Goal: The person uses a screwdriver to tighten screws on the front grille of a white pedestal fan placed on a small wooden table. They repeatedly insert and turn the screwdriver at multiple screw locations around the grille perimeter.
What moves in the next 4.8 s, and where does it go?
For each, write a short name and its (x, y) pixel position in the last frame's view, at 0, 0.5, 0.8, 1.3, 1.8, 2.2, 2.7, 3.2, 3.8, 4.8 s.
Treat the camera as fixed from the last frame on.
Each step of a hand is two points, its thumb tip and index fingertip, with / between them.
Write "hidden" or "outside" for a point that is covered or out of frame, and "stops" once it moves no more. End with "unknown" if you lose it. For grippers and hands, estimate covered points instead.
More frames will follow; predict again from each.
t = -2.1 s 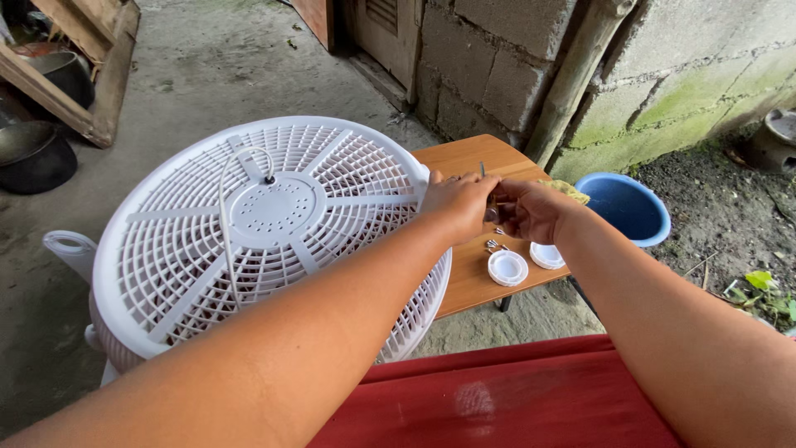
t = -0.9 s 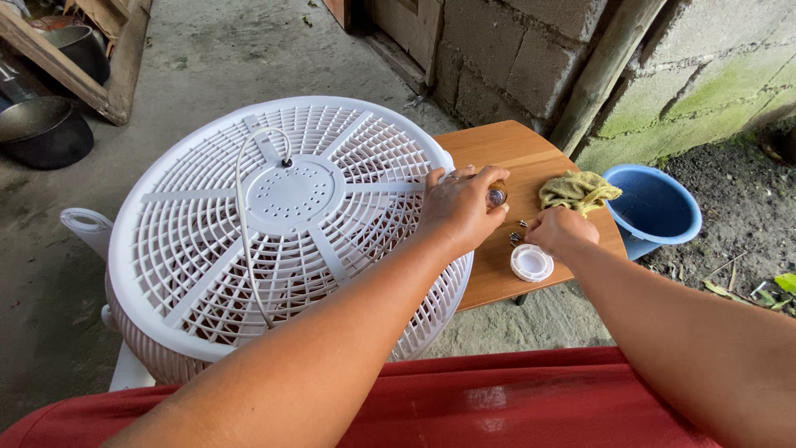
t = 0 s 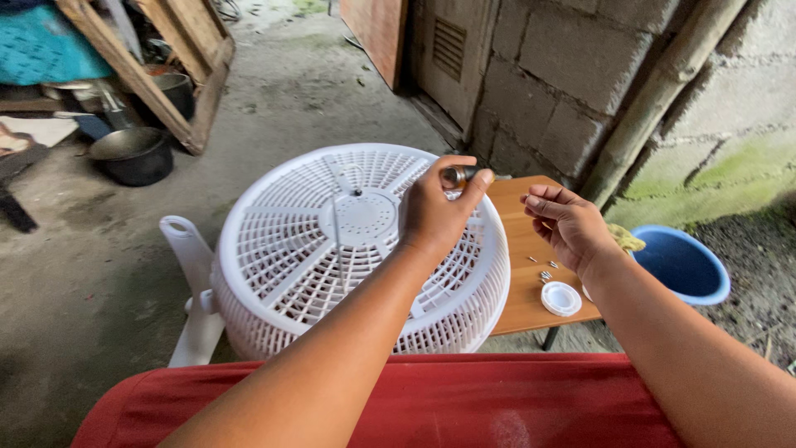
amber-handled screwdriver: (470, 175) (356, 172) (313, 181) (269, 193) (242, 198) (239, 212) (219, 224) (149, 238) (105, 278) (153, 299)
small metal screw: hidden (446, 183) (417, 192) (381, 199) (361, 204) (355, 214) (335, 208) (246, 219) (203, 257) (228, 289)
left hand: (489, 177)/(469, 168) (329, 138)/(344, 175) (279, 143)/(303, 182) (230, 158)/(260, 190) (197, 162)/(230, 194) (196, 184)/(228, 207) (157, 203)/(207, 222) (70, 226)/(122, 237) (28, 269)/(77, 281) (107, 285)/(136, 300)
right hand: (536, 199)/(535, 193) (456, 188)/(452, 186) (426, 192)/(419, 188) (391, 197)/(385, 193) (369, 201)/(362, 197) (363, 211)/(356, 208) (348, 209)/(340, 194) (310, 226)/(306, 218) (267, 264)/(265, 242) (268, 304)/(251, 273)

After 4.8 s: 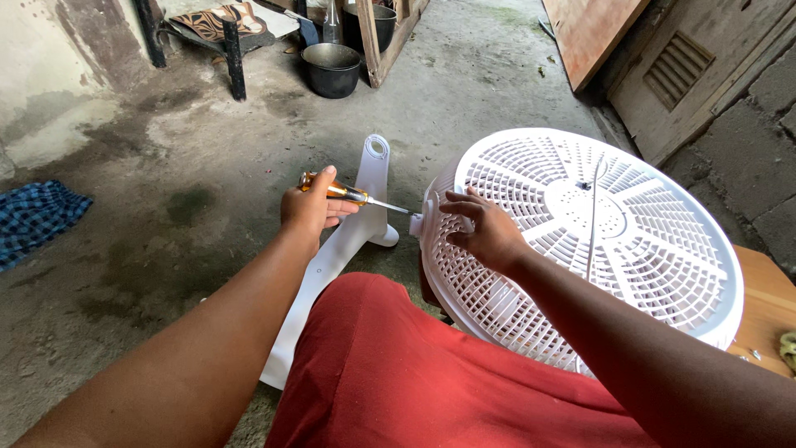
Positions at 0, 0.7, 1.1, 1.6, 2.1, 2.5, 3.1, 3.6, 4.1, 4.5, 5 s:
amber-handled screwdriver: (354, 195) (394, 167) (426, 164) (432, 163) (435, 175) (453, 208) (481, 230) (476, 224) stops
white round fan head with grille: (580, 241) (580, 241) (580, 241) (580, 241) (586, 243) (588, 248) (577, 254) stops
left hand: (331, 168)/(339, 190) (401, 141)/(386, 162) (449, 146)/(426, 158) (455, 147)/(428, 160) (459, 159)/(434, 170) (475, 197)/(451, 203) (509, 229)/(489, 207) (492, 228)/(466, 205) (496, 224)/(470, 198) (495, 216)/(484, 200) (489, 215)/(480, 195)
right hand: (446, 243)/(439, 208) (444, 242)/(436, 210) (445, 242)/(438, 212) (444, 241)/(437, 210) (446, 266)/(448, 208) (492, 292)/(475, 225) (510, 251)/(512, 204) (474, 206)/(488, 186) (476, 199)/(492, 188) (482, 204)/(469, 187) (493, 205)/(466, 183)

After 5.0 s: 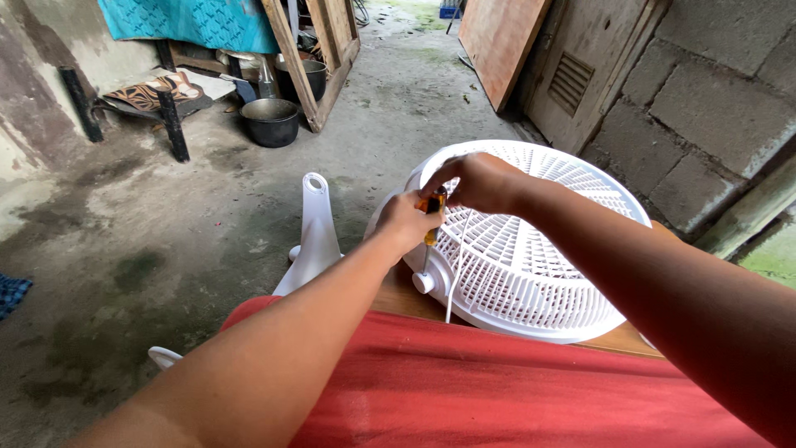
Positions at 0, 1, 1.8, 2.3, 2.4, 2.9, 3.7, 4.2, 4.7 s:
left hand: (444, 219)/(433, 206) (454, 223)/(423, 199) (456, 223)/(423, 201) (445, 219)/(439, 200) (439, 221)/(412, 188) (429, 225)/(418, 202) (445, 228)/(420, 213) (426, 230)/(424, 212) (448, 231)/(428, 226)
right hand: (444, 208)/(419, 194) (426, 199)/(452, 196) (423, 201)/(447, 195) (443, 211)/(413, 190) (449, 207)/(424, 191) (430, 209)/(449, 207) (440, 217)/(417, 202) (434, 212)/(421, 196) (424, 217)/(446, 213)

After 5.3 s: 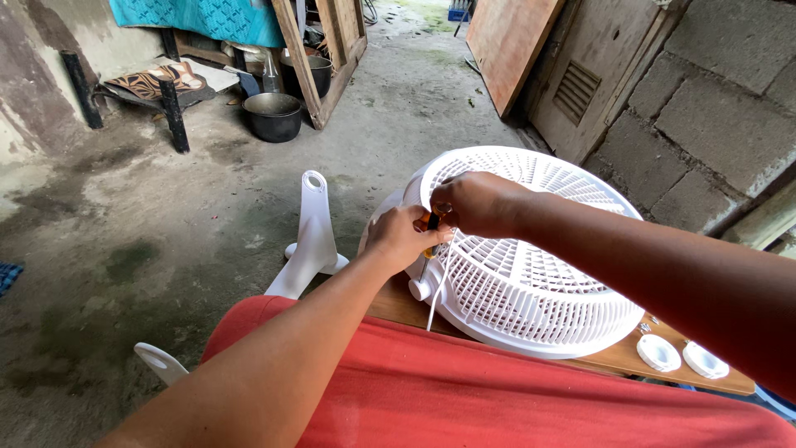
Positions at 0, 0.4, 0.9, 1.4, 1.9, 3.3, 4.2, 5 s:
amber-handled screwdriver: (430, 241) (428, 240) (428, 236) (421, 221) (464, 177) (460, 241) (414, 213) (470, 253)
white round fan head with grille: (509, 245) (509, 245) (509, 245) (509, 245) (509, 245) (528, 242) (514, 238) (510, 240)
left hand: (453, 235)/(432, 229) (440, 237)/(432, 220) (438, 232)/(439, 217) (441, 214)/(428, 199) (481, 137)/(456, 136) (501, 269)/(513, 254) (454, 227)/(466, 224) (507, 268)/(523, 248)
right hand: (441, 221)/(439, 213) (434, 221)/(437, 213) (431, 219)/(438, 212) (431, 201)/(422, 178) (508, 239)/(493, 193) (534, 325)/(546, 264) (528, 288)/(519, 246) (584, 318)/(568, 252)

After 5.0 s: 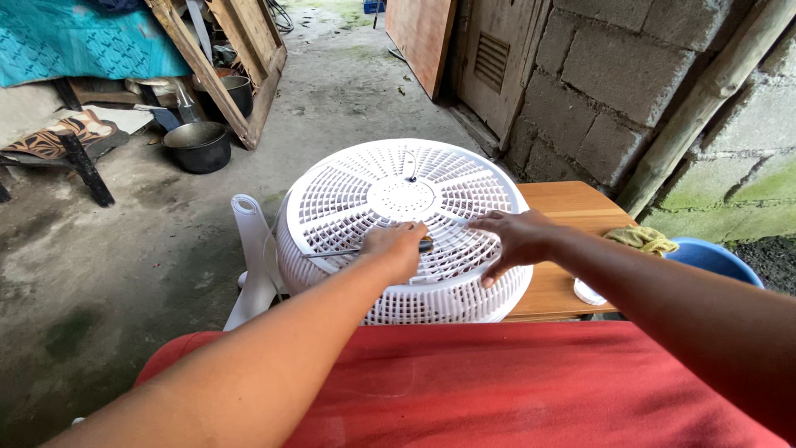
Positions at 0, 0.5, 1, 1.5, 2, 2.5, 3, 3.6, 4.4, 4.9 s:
amber-handled screwdriver: (371, 249) (326, 239) (435, 184) (550, 182) (559, 199) (544, 205) (534, 199) (523, 205) (540, 183) (535, 189)
small metal screw: (567, 256) (567, 256) (567, 256) hidden hidden hidden hidden (571, 247) (588, 225) (579, 231)
left hand: (408, 255)/(422, 232) (365, 242)/(375, 231) (453, 192)/(445, 173) (581, 142)/(561, 141) (567, 170)/(538, 175) (548, 182)/(525, 188) (536, 178)/(515, 185) (519, 182)/(499, 192) (527, 154)/(511, 166) (525, 160)/(509, 173)
right hand: (483, 286)/(466, 224) (417, 306)/(445, 239) (446, 255)/(451, 223) (570, 251)/(567, 247) (590, 258)/(592, 258) (572, 262)/(573, 258) (565, 264)/(568, 259) (572, 249)/(575, 248) (588, 233)/(583, 231) (583, 233)/(575, 232)

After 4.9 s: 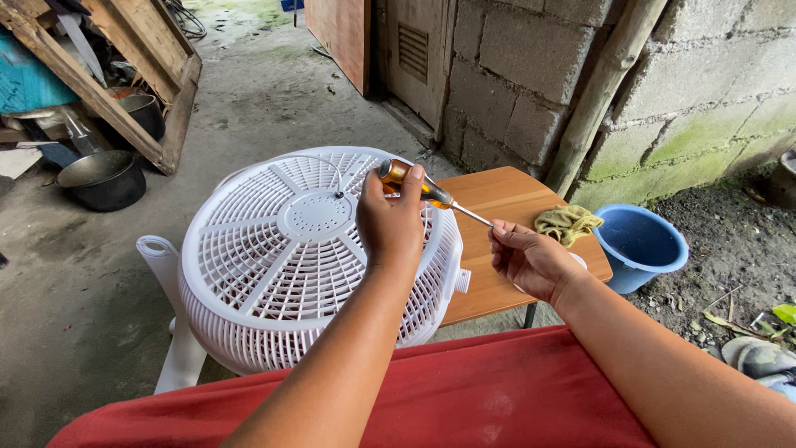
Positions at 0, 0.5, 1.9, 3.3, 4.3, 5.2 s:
amber-handled screwdriver: (435, 194) (429, 203) (437, 226) (472, 227) stops
small metal screw: (494, 227) (486, 238) (467, 264) hidden hidden hidden
left hand: (418, 166)/(408, 181) (410, 176)/(398, 189) (439, 205)/(419, 207) (490, 209)/(468, 194) (492, 219)/(472, 201) (497, 220)/(480, 193)
right hand: (500, 227)/(492, 228) (495, 239)/(488, 236) (503, 249)/(498, 239) (497, 185)/(487, 168) (471, 204)/(487, 190) (478, 205)/(468, 191)

